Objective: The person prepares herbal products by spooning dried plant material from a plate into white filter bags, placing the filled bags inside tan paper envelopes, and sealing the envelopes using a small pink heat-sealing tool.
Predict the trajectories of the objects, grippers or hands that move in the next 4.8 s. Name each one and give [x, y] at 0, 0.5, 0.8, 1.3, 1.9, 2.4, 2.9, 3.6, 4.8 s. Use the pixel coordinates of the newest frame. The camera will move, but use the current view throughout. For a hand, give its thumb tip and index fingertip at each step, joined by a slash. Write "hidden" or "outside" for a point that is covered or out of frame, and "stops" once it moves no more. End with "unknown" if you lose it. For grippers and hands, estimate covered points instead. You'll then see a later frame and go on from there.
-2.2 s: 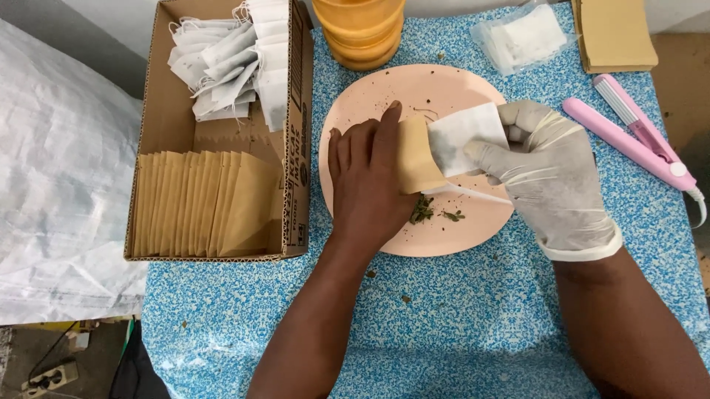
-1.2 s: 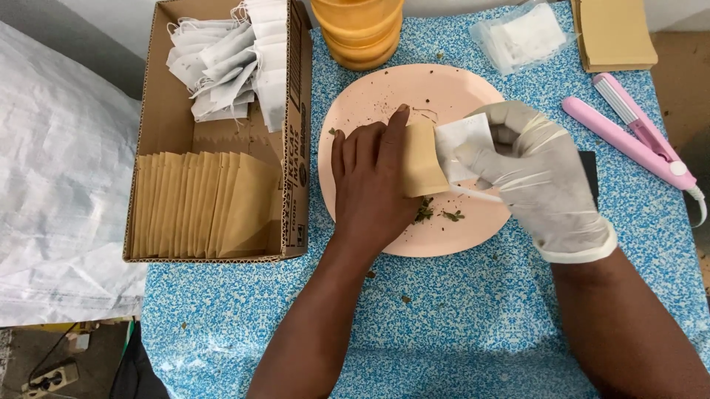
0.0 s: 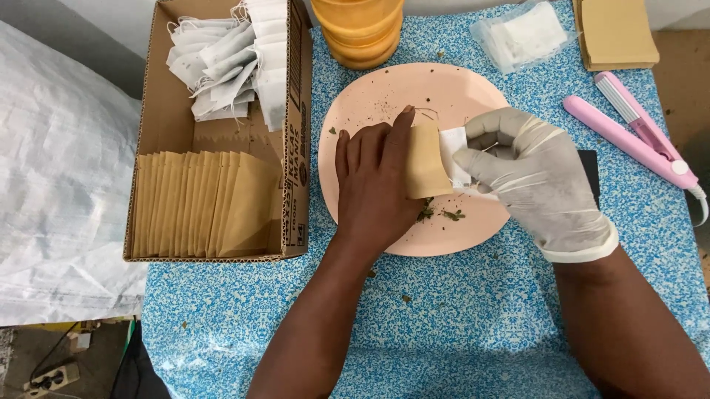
tan paper envelope: [418, 163] [419, 164] [418, 165] [421, 186] [429, 174] [429, 163] [429, 171] [418, 158] [390, 175]
filled white filter bag: [453, 155] [455, 157] [455, 160] [458, 191] [462, 205] hidden hidden hidden hidden
left hand: [411, 199]/[407, 114] [406, 198]/[410, 117] [411, 197]/[411, 117] [424, 207]/[438, 133] [385, 188]/[420, 138] [380, 174]/[411, 138] [375, 177]/[410, 140] [348, 140]/[360, 113] [330, 140]/[364, 114]
right hand: [456, 159]/[460, 141] [453, 161]/[457, 149] [458, 155]/[458, 130] [466, 161]/[450, 181] [458, 176]/[472, 188] [473, 171]/[492, 183] [468, 193]/[448, 117] [486, 177]/[453, 109] [421, 202]/[424, 194]

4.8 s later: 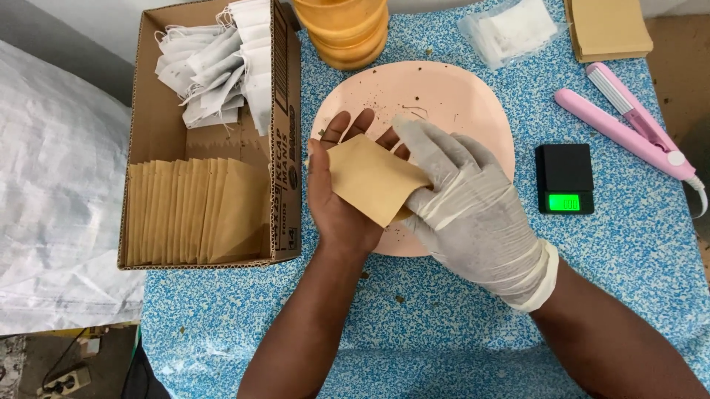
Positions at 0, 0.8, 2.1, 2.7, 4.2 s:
left hand: [311, 144]/[347, 117] [303, 147]/[357, 127] [300, 156]/[333, 131] [311, 151]/[344, 115] [329, 151]/[349, 122]
right hand: [407, 204]/[409, 195] [395, 209]/[402, 199] [394, 208]/[380, 157] [392, 206]/[385, 152] [390, 215]/[394, 188]

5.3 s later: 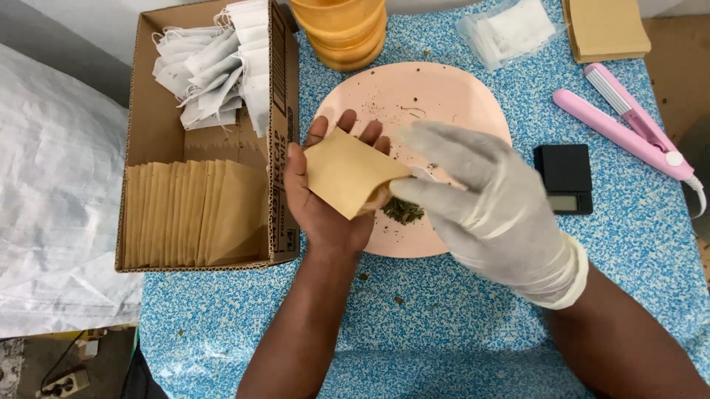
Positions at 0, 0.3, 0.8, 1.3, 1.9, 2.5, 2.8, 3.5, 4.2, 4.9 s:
tan paper envelope: [352, 172] [351, 171] [357, 173] [356, 173] [366, 174] [409, 121] [430, 131] [411, 181] [411, 175] [421, 183]
pink heat-sealing tool: [625, 124] [625, 124] [625, 124] [625, 124] [625, 124] [625, 124] [625, 124] [625, 124] [625, 124] [661, 123]
left hand: [295, 150]/[327, 124] [294, 148]/[326, 125] [300, 147]/[332, 122] [298, 147]/[331, 124] [312, 149]/[343, 127] [379, 157]/[352, 141] [387, 159]/[329, 110] [403, 160]/[402, 161] [397, 156]/[384, 181] [410, 163]/[372, 193]
right hand: [436, 184]/[398, 184] [427, 179]/[408, 177] [389, 205]/[378, 192] [401, 194]/[392, 185] [418, 177]/[404, 169] [477, 139]/[475, 82] [472, 138]/[490, 80] [433, 162]/[436, 102] [452, 145]/[461, 81] [620, 127]/[668, 129]

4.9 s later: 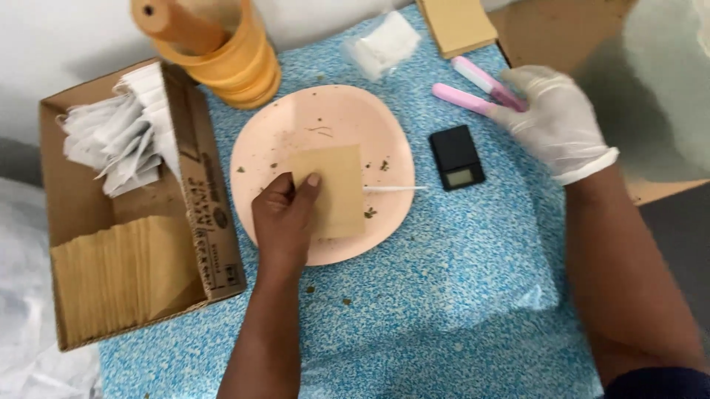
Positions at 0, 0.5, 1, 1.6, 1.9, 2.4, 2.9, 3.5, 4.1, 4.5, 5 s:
tan paper envelope: [330, 192] [335, 193] [355, 207] [356, 219] [357, 218] [358, 216] [358, 217] [358, 217] [358, 209] [355, 211] [354, 212]
pink heat-sealing tool: [495, 98] [503, 89] [391, 178] [377, 189] [377, 188] [378, 188] [378, 187] [378, 188] [382, 190] [380, 192] [377, 194]
left hand: [315, 177]/[288, 211] [322, 180]/[290, 212] [336, 192]/[321, 217] [345, 203]/[351, 189] [344, 203]/[350, 193] [346, 204]/[351, 193] [346, 204]/[351, 192] [347, 203]/[351, 195] [349, 206]/[351, 187] [350, 208]/[353, 192] [348, 209]/[353, 195]
right hand: [478, 106]/[510, 99] [497, 117]/[500, 87] [409, 211]/[398, 136] [394, 211]/[386, 164] [394, 212]/[386, 166] [396, 211]/[389, 166] [394, 209]/[389, 167] [392, 204]/[392, 168] [398, 201]/[400, 166] [395, 210]/[398, 168] [392, 213]/[396, 170]

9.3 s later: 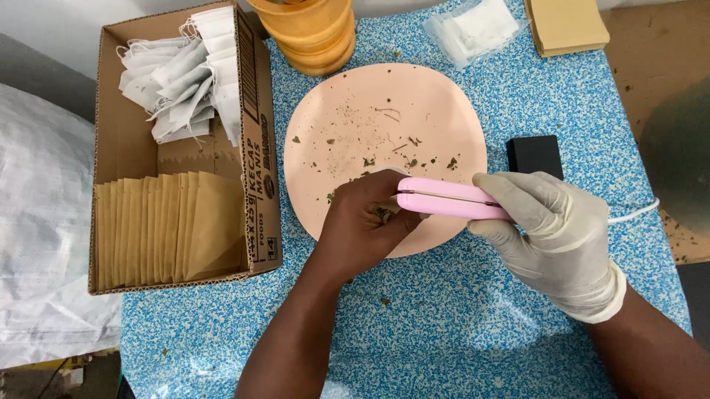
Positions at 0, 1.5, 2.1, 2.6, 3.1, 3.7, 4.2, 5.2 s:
tan paper envelope: [420, 214] hidden hidden hidden [419, 195] [392, 179] [387, 179] [394, 187]
pink heat-sealing tool: [466, 202] [467, 202] [466, 201] [464, 203] [474, 190] [577, 105] [574, 103] [586, 114]
left hand: [423, 208]/[425, 197] [421, 207]/[420, 203] [421, 207]/[421, 203] [422, 208]/[420, 204] [419, 205]/[422, 194] [385, 176]/[381, 177] [378, 171]/[376, 166] [365, 163]/[353, 146]
right hand: [468, 222]/[479, 177] [467, 221]/[480, 178] [467, 221]/[479, 177] [466, 224]/[477, 178] [477, 210]/[488, 161] [568, 122]/[587, 96] [564, 122]/[590, 87] [438, 199]/[445, 171]

